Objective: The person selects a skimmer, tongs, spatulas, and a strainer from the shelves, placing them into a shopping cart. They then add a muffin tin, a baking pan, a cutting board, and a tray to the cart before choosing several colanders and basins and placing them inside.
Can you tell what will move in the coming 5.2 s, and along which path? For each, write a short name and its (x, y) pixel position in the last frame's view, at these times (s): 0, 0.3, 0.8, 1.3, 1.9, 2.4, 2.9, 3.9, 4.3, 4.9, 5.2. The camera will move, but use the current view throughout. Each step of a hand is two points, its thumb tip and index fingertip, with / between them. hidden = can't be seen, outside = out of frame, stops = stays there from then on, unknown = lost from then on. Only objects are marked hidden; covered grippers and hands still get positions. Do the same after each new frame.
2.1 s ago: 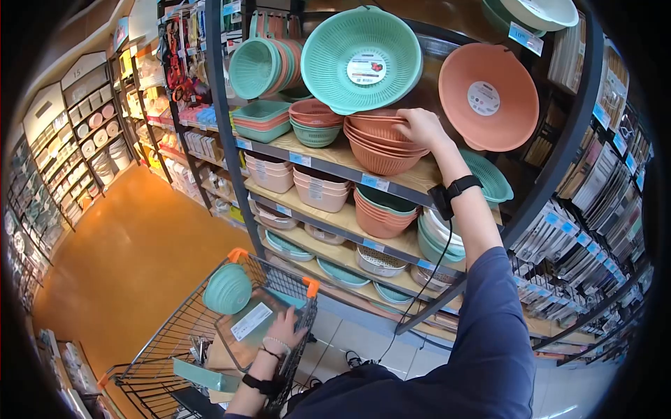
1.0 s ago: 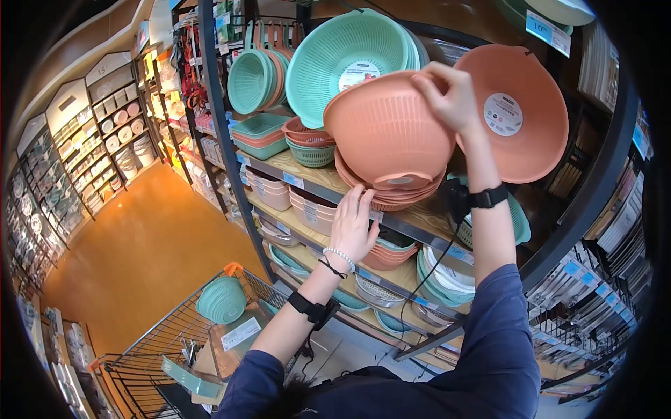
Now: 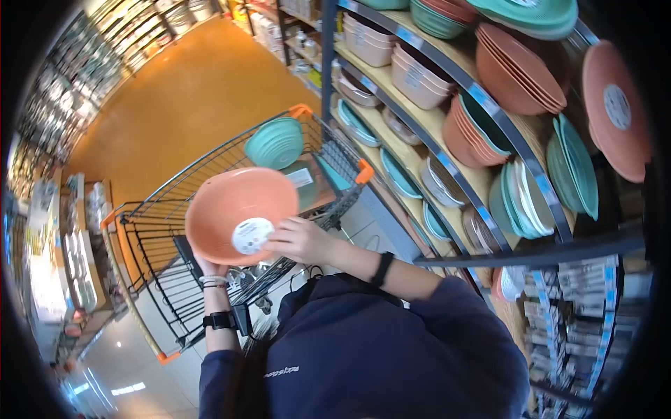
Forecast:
round pink colander: (242, 215) (250, 203) (247, 151) stops
nested green and pink rectangular baskets: outside outside outside outside outside outside outside outside outside (263, 158) (263, 159)
left hand: (196, 235)/(211, 222) (240, 238)/(238, 233) (293, 266)/(291, 244) (283, 264)/(290, 250) (271, 252)/(275, 240) (274, 220)/(272, 231) (276, 216)/(272, 225) (354, 30)/(348, 23) (310, 10)/(328, 13) (244, 158)/(236, 149) (243, 165)/(227, 152)
right hand: (281, 252)/(271, 245) (288, 230)/(278, 206) (303, 253)/(297, 242) (306, 251)/(294, 239) (371, 185)/(370, 168) (391, 17)/(394, 1) outside outside (358, 24)/(361, 16) (421, 12)/outside (439, 17)/(442, 7)

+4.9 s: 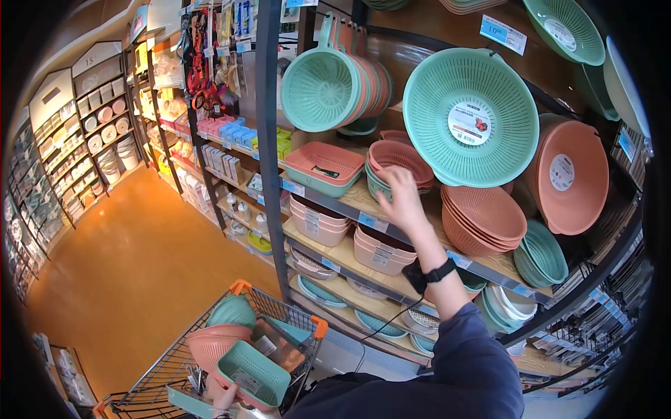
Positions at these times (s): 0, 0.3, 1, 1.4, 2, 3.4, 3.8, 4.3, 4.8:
nested green and pink rectangular baskets: (252, 375) (250, 372) (251, 354) (249, 352) (251, 352) hidden (251, 358) (243, 367) outside
nested green and pink long-handled strainers: (319, 90) (319, 90) (317, 89) (312, 89) (311, 92) hidden (303, 83) (282, 307) (232, 410)
left hand: (233, 381)/(218, 369) (232, 382)/(209, 369) (248, 382)/(219, 365) stops
right hand: (381, 195)/(381, 176) (395, 187)/(396, 173) (339, 111)/(367, 107) (333, 115)/(360, 100) (333, 115)/(365, 102) unknown

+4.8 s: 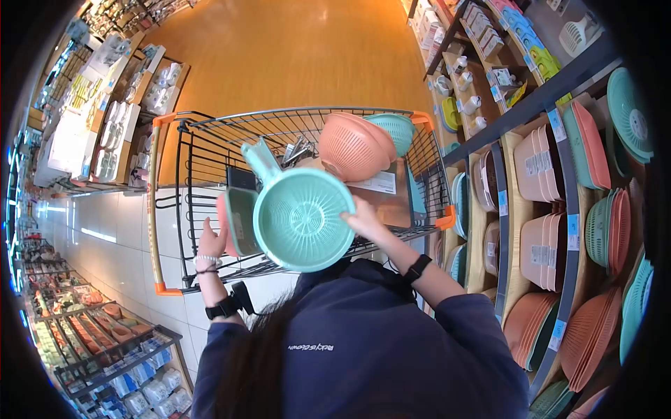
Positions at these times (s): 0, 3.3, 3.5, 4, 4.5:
nested green and pink long-handled strainers: (304, 219) hidden hidden (289, 215) (289, 215)
square green basin with label: hidden hidden (460, 172) (361, 171) (372, 167)
left hand: (224, 229)/(206, 216) (430, 232)/(448, 197) (398, 145)/(429, 164) (330, 152)/(337, 149) (367, 155)/(358, 145)

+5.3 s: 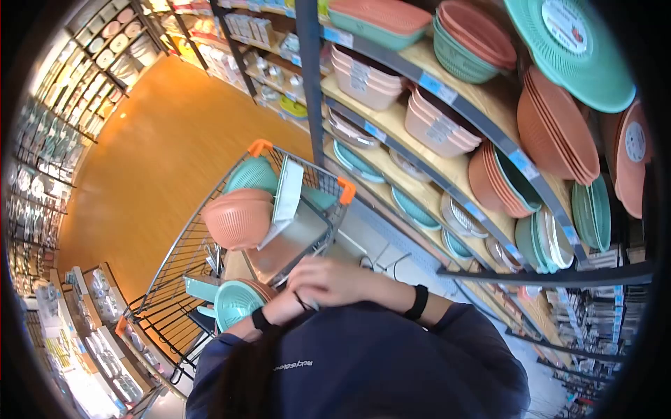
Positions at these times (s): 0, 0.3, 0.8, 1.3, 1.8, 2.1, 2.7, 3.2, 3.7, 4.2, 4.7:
left hand: (331, 296)/(334, 280) (325, 305)/(325, 288) (305, 303)/(300, 288) (295, 306)/(289, 292) (294, 305)/(289, 291) (304, 302)/(304, 286) (345, 347)/(351, 333) (382, 396)/(389, 384) outside outside (422, 378)/(442, 365)
right hand: (307, 292)/(298, 288) (305, 306)/(296, 304) (297, 331)/(276, 326) (304, 319)/(292, 315) (288, 336)/(271, 331) (297, 336)/(281, 326) (344, 376)/(337, 370) outside (410, 401)/(405, 393) (347, 358)/(345, 355) (380, 273)/(379, 273)

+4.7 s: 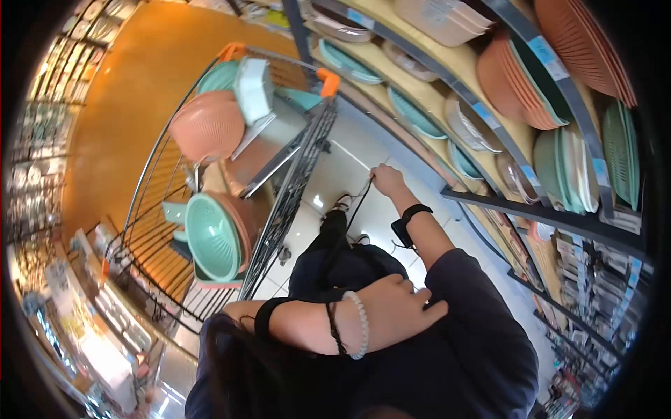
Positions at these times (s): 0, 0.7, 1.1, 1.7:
left hand: (413, 320)/(441, 304) (394, 258)/(398, 237) (422, 289)/(424, 270) (308, 217)/(287, 200)
right hand: (374, 181)/(373, 180) (437, 246)/(434, 239) (466, 238)/(464, 231) (471, 224)/(473, 216)

